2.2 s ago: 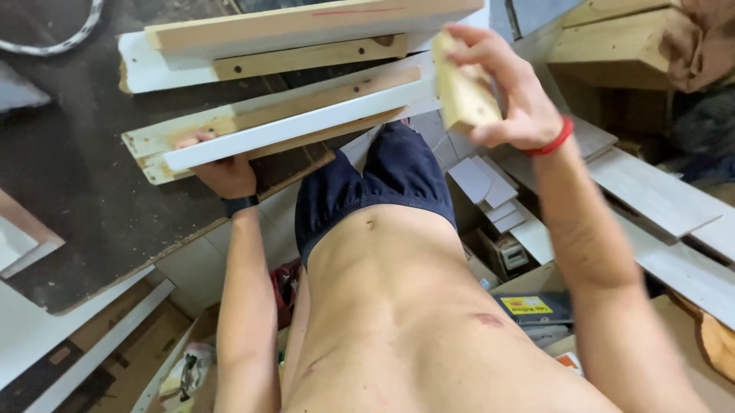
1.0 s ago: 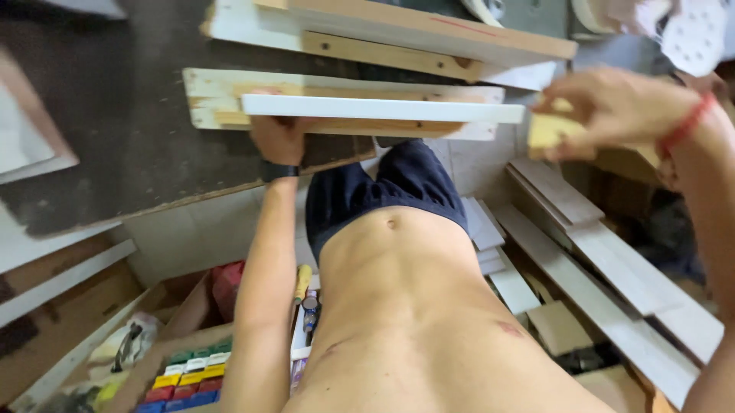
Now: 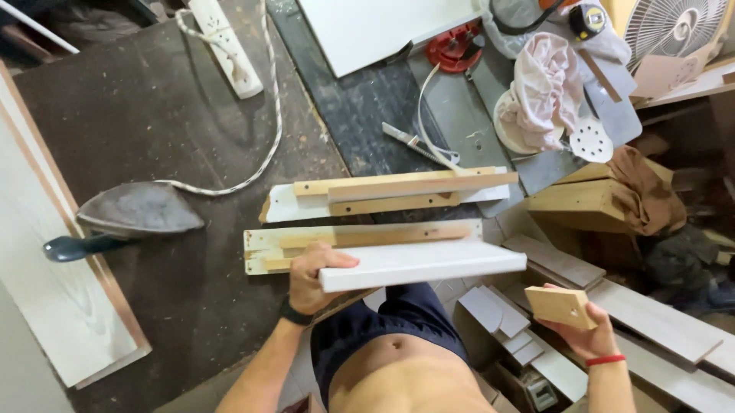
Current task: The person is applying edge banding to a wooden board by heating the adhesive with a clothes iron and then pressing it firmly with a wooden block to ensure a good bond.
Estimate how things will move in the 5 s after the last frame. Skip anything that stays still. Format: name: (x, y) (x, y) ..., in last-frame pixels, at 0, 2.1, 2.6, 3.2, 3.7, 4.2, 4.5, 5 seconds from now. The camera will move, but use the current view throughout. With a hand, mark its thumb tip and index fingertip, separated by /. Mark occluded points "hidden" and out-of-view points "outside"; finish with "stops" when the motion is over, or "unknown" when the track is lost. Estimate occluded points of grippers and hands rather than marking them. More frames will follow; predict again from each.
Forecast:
small wooden block: (560, 307) hidden hidden (538, 269) (560, 237) (529, 173) (515, 169) (511, 179)
white laminated board: (423, 264) outside outside hidden hidden hidden hidden hidden
white laminated board: (419, 187) (419, 187) (419, 187) (419, 187) (434, 192) (416, 200) (416, 244) (392, 257)
left hand: (357, 282)/(354, 265) outside outside (437, 84)/(429, 75) (444, 211)/(423, 175) (405, 213)/(413, 194) (412, 254)/(409, 240) (389, 265)/(391, 250)

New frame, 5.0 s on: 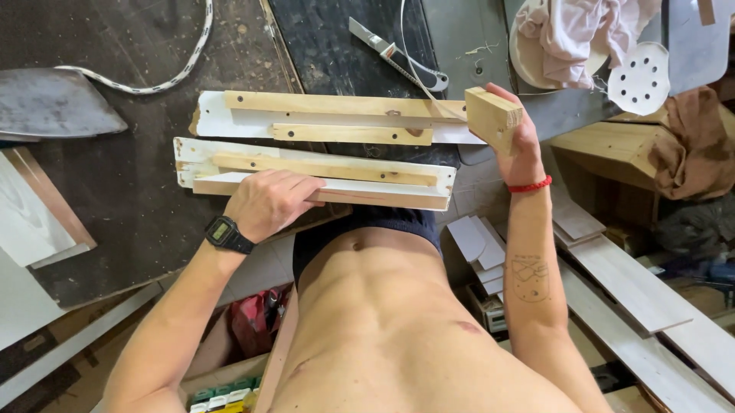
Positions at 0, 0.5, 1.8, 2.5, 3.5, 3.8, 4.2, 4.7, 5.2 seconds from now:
small wooden block: (493, 118) (492, 106) (455, 43) stops
white laminated board: (324, 193) (323, 195) (310, 188) (325, 193) (318, 193) stops
white edge banding strip: (404, 34) (404, 34) (404, 34) (404, 34) (404, 34) (396, 11) (319, 128) (290, 211) (317, 207)
left hand: (315, 203)/(317, 188) (322, 201)/(319, 194) (388, 209)/(379, 187) (336, 217)/(331, 170) (165, 193)/(160, 178) (153, 231)/(138, 216) (196, 252)/(234, 220) (172, 230)/(202, 200) (202, 205)/(197, 198)
right hand: (522, 133)/(493, 85) (512, 116)/(497, 70) (349, 183)/(344, 142) (325, 204)/(328, 162) (490, 153)/(488, 139) (432, 108)/(445, 91) (382, 198)/(365, 212) (397, 217)/(394, 211) (436, 214)/(448, 197)

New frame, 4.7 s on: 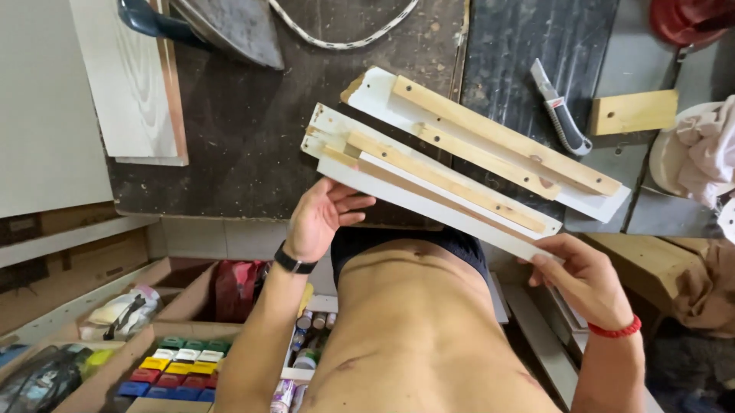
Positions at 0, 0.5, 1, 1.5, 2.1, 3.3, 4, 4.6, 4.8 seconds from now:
white edge banding strip: (434, 211) (457, 216) (457, 210) (460, 213) (463, 214) (460, 213) (472, 216) (459, 214) (459, 214)
left hand: (323, 184)/(353, 167) (359, 173)/(358, 164) (358, 163)/(353, 158) (357, 165)/(349, 162) (362, 162)/(355, 162) (357, 163)/(348, 164) (365, 161)/(358, 164) (354, 162)/(347, 159) (351, 160)/(348, 156)
right hand: (538, 257)/(533, 250) (555, 266)/(572, 254) (565, 260)/(585, 258) (567, 262)/(583, 260) (569, 265)/(582, 262) (569, 265)/(585, 262) (570, 263)/(587, 261) (563, 263)/(577, 253) (566, 263)/(573, 248)

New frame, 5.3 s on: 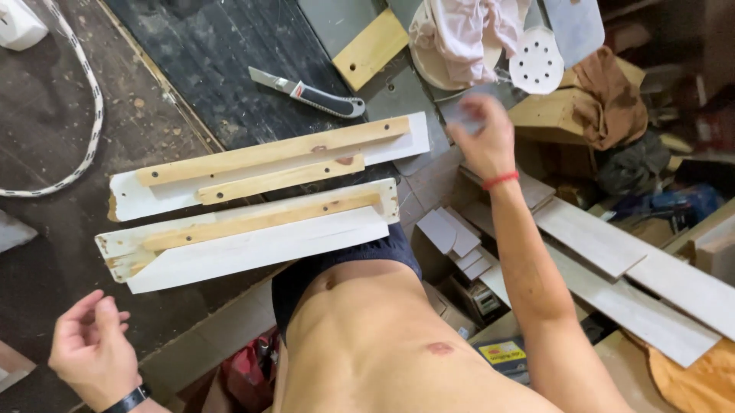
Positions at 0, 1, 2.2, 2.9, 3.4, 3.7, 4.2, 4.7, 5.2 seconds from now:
pale pink cloth: (471, 37) (431, 339) (397, 278) (386, 278) (336, 320) (309, 308) (286, 326) (238, 246) (239, 238)
left hand: (103, 300)/(99, 294) (260, 384)/(264, 379) (408, 296)/(396, 279) (386, 332)/(361, 301) (239, 396)/(229, 400) (156, 382)/(150, 371) (30, 399)/(61, 381) (231, 273)/(205, 257) (288, 255)/(281, 256)
right hand: (452, 127)/(460, 105) (473, 305)/(473, 301) (413, 298)/(407, 272) (449, 264)/(444, 266) (471, 271)/(470, 271) (451, 267)/(450, 262) (513, 295)/(505, 283) (348, 236)/(346, 217) (309, 250)/(297, 241)

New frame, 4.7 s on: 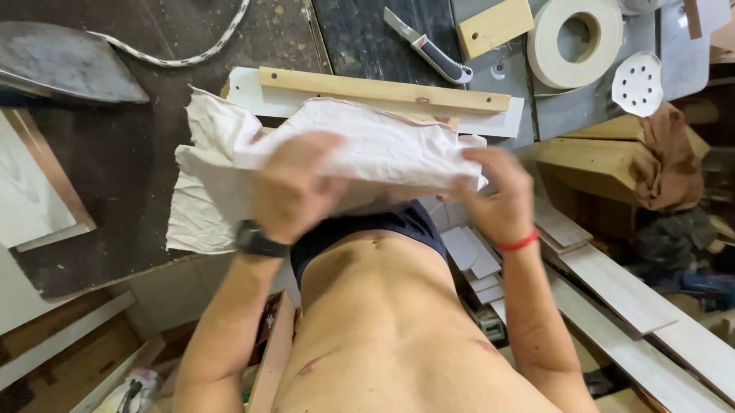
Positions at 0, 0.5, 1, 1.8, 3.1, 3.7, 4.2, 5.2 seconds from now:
pale pink cloth: (339, 161) (327, 159) (336, 163) (339, 173) (337, 172) (339, 163) (359, 160) (359, 160)
clothes iron with blue handle: (63, 69) (63, 69) (63, 69) (63, 69) (63, 69) (63, 69) (47, 71) (256, 153)
left hand: (352, 167)/(341, 140) (386, 180)/(386, 176) (308, 180)/(313, 163) (233, 168)/(235, 154) (248, 158)/(234, 144) (235, 160)/(226, 150) (47, 97)/outside (306, 170)/(247, 162)
right hand: (455, 173)/(461, 154) (403, 184)/(399, 169) (440, 188)/(439, 176) (474, 191)/(480, 180) (486, 194)/(491, 181) (491, 186)/(494, 177) (473, 229)/(475, 220) (468, 236)/(465, 228)

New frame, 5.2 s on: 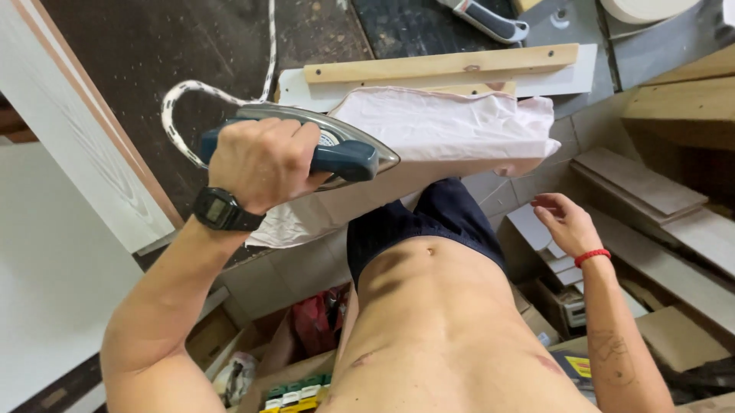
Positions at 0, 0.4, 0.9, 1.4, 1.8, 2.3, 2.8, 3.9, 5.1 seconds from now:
clothes iron with blue handle: (301, 147) (305, 146) (328, 147) (377, 146) (426, 141) (448, 138) (413, 141) (270, 160) (396, 151)
left hand: (352, 157)/(296, 157) (353, 162)/(326, 149) (386, 166)/(361, 146) (449, 173)/(443, 144) (527, 175)/(523, 143) (560, 172)/(556, 139) (502, 173)/(498, 142) (305, 183)/(283, 160) (474, 177)/(469, 148)
right hand: (537, 210)/(534, 202) (539, 222)/(537, 209) (545, 216)/(543, 204) (531, 242)/(532, 236) (534, 252)/(532, 247) (541, 251)/(539, 246) (541, 242)/(539, 237) (518, 217)/(519, 213) (522, 223)/(521, 218)

